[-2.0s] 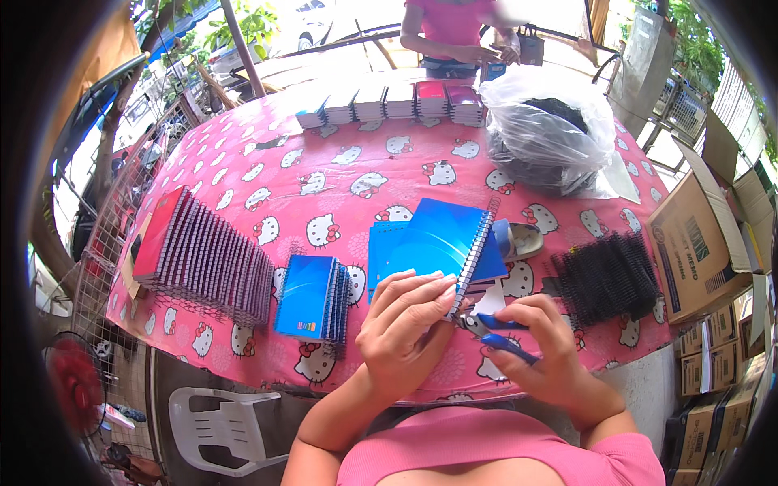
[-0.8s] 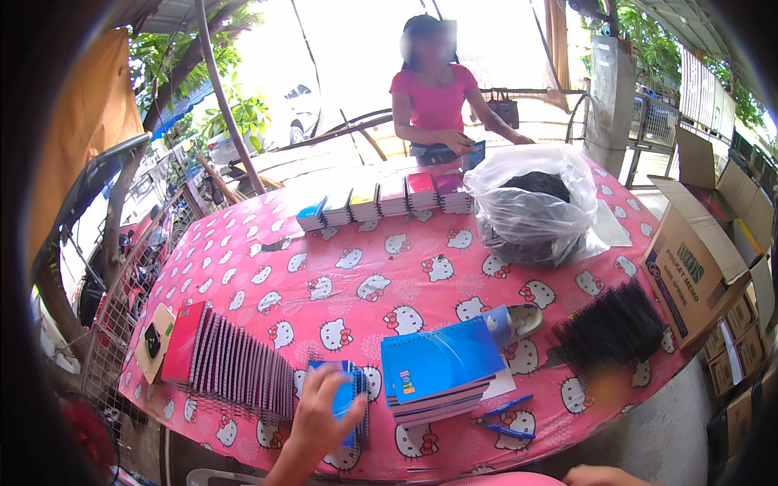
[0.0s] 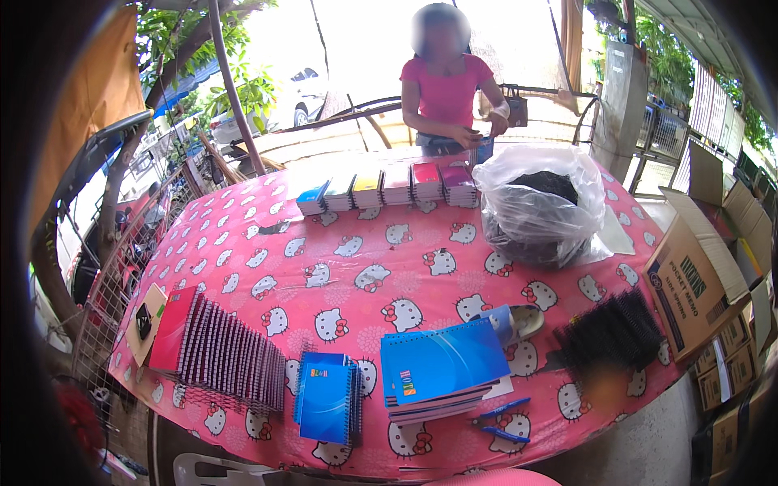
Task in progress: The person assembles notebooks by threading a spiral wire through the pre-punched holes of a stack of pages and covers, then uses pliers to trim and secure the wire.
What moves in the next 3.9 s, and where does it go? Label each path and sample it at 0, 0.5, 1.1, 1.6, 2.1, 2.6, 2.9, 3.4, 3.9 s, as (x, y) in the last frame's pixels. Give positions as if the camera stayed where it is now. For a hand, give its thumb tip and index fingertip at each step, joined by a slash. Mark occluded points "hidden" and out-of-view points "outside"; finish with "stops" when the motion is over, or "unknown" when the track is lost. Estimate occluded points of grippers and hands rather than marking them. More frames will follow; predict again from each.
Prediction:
blue notebook: (445, 361) (445, 361) (445, 361) (445, 361) (445, 361) (445, 361) (445, 361) (444, 352) (434, 346)
left hand: (386, 465)/(391, 465) (386, 463)/(392, 463) (385, 463)/(391, 463) (387, 465)/(392, 465) (387, 467)/(392, 467) (387, 471)/(393, 470) outside (367, 352)/(347, 306) (435, 336)/(434, 305)
right hand: (535, 483)/(542, 477) (535, 483)/(542, 477) (534, 485)/(541, 479) outside/(542, 480) outside/(542, 483) outside/(545, 485) (558, 471)/(558, 461) (483, 327)/(485, 299) (450, 344)/(462, 317)

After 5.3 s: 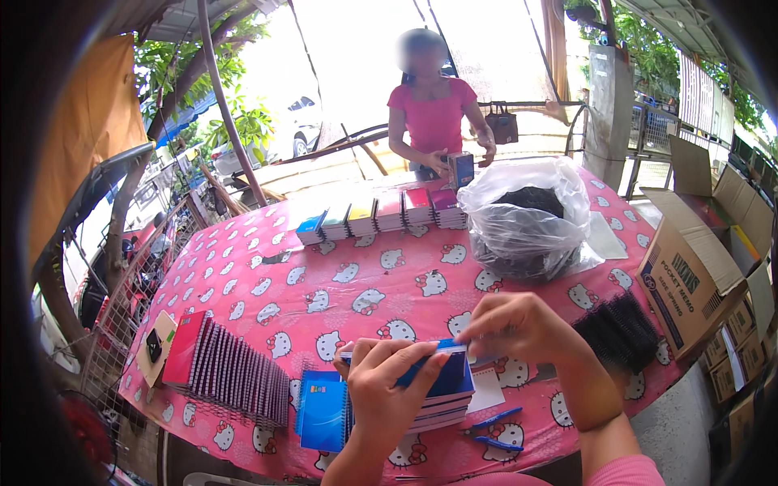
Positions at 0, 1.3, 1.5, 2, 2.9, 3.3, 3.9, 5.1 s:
blue and white slipper: (504, 336) (504, 336) (504, 336) (504, 336) (504, 336) hidden hidden (498, 270)
left hand: (438, 358)/(429, 344) (441, 359)/(427, 342) (445, 357)/(428, 345) (448, 357)/(428, 348) (450, 356)/(428, 347) (441, 365)/(431, 349) (440, 368)/(428, 350) (429, 356)/(405, 344)
right hand: (468, 347)/(459, 334) (474, 355)/(472, 338) (473, 352)/(474, 335) (479, 351)/(474, 342) (475, 361)/(466, 335) (469, 359)/(470, 341) (450, 365)/(458, 347) (490, 291)/(486, 263)

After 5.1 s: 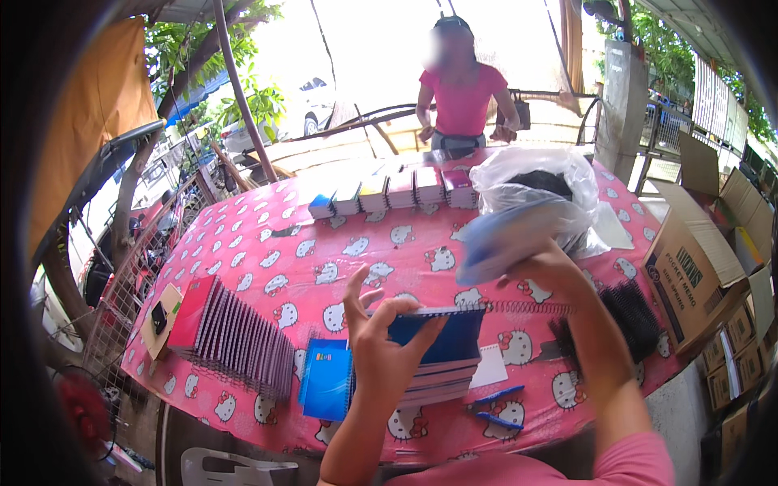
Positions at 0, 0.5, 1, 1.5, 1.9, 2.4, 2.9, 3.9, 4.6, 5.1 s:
blue notebook: (433, 334) (433, 335) (431, 338) (430, 331) (417, 344) (424, 342) (416, 345) (334, 372) stops
blue-handled pliers: (494, 408) (494, 408) (494, 408) (494, 408) (487, 412) (476, 397) (460, 411) (502, 408) stops
blue and white slipper: (511, 241) (454, 266) (437, 256) (502, 307) (503, 313) stops
black spiral coil: (504, 307) (481, 308) (451, 313) (428, 305) (450, 346) (457, 337) (448, 345) (311, 367) stops
left hand: (440, 322)/(417, 308) (427, 321)/(407, 307) (379, 333)/(364, 307) (387, 330)/(369, 314) (442, 388)/(430, 374) (448, 386)/(446, 370) (429, 391)/(425, 382) (299, 393)/(302, 385) (304, 430)/(317, 421) outside
right hand: (502, 264)/(499, 236) (489, 264)/(475, 241) (457, 284)/(425, 258) (518, 320)/(517, 296) (488, 428)/(494, 390) (482, 417)/(482, 380) (484, 419)/(465, 409) (376, 351)/(326, 321) (450, 316)/(436, 284) outside

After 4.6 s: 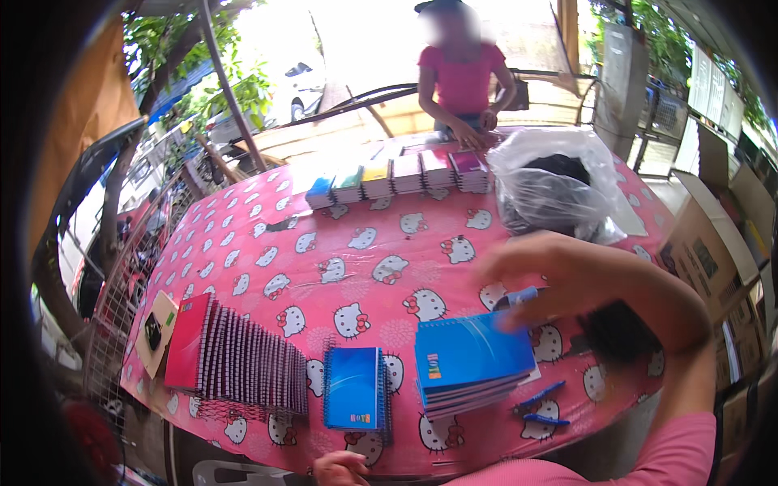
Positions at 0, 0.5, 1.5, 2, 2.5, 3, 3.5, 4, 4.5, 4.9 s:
blue notebook: (474, 349) (474, 349) (474, 349) (473, 340) (476, 354) (499, 354) (485, 359) (493, 365) (487, 365) (485, 367)
black spiral coil: hidden hidden hidden hidden hidden hidden (557, 315) (570, 322) (553, 327) (545, 328)
left hand: (335, 462)/(347, 449) outside (553, 472)/(562, 459) (382, 398)/(388, 358) (456, 352)/(458, 317) (486, 341)/(484, 322) (487, 343)/(480, 331) (498, 342)/(489, 329) (495, 346)/(487, 327) (497, 349)/(491, 330)
right hand: (506, 331)/(482, 292) outside outside/(562, 460) (499, 322)/(495, 306) (489, 342)/(502, 310) (581, 325)/(591, 318) (558, 320)/(555, 298) (543, 335)/(539, 318) (527, 336)/(533, 318) (524, 339)/(533, 323)

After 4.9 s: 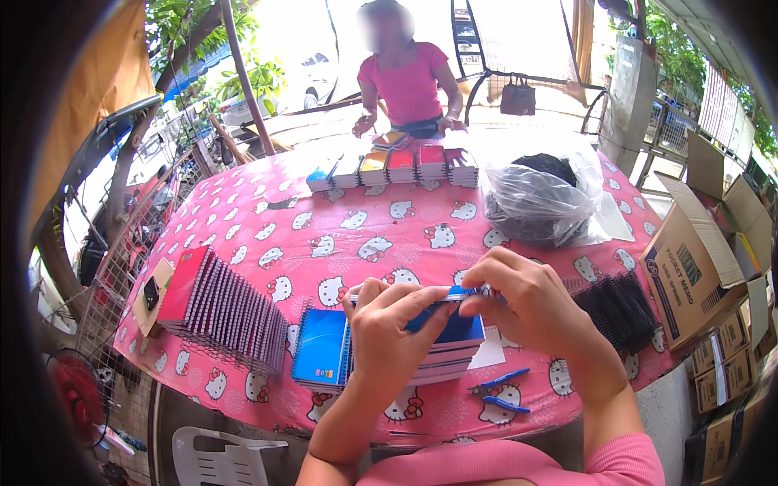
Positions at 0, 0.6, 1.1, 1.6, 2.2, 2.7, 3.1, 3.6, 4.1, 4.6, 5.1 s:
blue notebook: (425, 316) (426, 315) (427, 313) (430, 315) (434, 315) (428, 310) (411, 285) (420, 318) (390, 314) (292, 249) (334, 344)
blue-handled pliers: (498, 391) (498, 391) (498, 391) (498, 391) (498, 391) (498, 391) (498, 391) (484, 382) (476, 406) (484, 402) (484, 402)
blue and white slipper: (509, 293) (509, 293) (509, 293) (535, 212) (442, 247) (427, 233) (506, 309) stops
black spiral coil: (489, 293) (491, 294) (496, 287) (506, 288) (448, 292) (419, 285) (424, 281) (448, 321) (395, 314) (303, 251) (344, 358)
left hand: (445, 310)/(440, 290) (446, 306)/(443, 285) (447, 302)/(438, 279) (446, 299)/(424, 286) (416, 294)/(382, 253) (377, 312)/(364, 284) (427, 348)/(421, 349) (446, 364)/(434, 360) (404, 357)/(389, 352) (294, 338)/(265, 330) (284, 363)/(300, 360)
right hand: (469, 301)/(477, 286) (470, 305)/(478, 291) (524, 235)/(526, 227) (516, 244)/(521, 226) (472, 246)/(457, 222) (463, 232)/(453, 210) (522, 332)/(517, 309) (483, 396)/(488, 361) (480, 412)/(477, 392) (294, 227)/(277, 198) (374, 341)/(333, 317)

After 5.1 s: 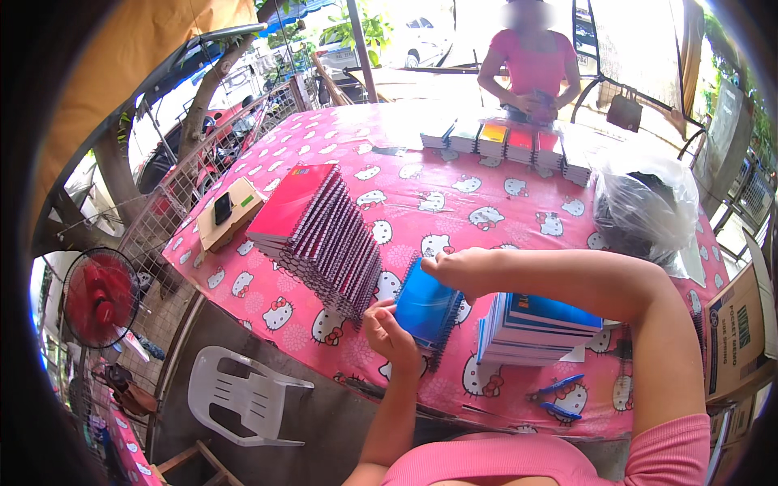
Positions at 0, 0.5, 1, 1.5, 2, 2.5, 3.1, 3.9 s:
blue notebook: (428, 301) (421, 299) (407, 298) stops
blue notebook: (553, 307) (553, 307) (553, 295) (553, 285) (565, 281) (558, 286) (591, 289) (589, 291)
black spiral coil: (450, 318) (447, 316) hidden hidden hidden hidden hidden (467, 306)
left hand: (378, 310)/(390, 309) (371, 309)/(380, 309) (478, 275)/(470, 247) (503, 275)/(494, 253) (531, 280)/(504, 224) (528, 290)/(497, 227) (589, 279)/(590, 246) (593, 281)/(583, 267)
right hand: (472, 308)/(436, 273) (475, 305)/(427, 271) (577, 299)/(578, 277) (574, 286)/(583, 270) (582, 290)/(596, 267) (562, 301)/(581, 278) (620, 335)/(630, 336) (623, 291)/(626, 274)

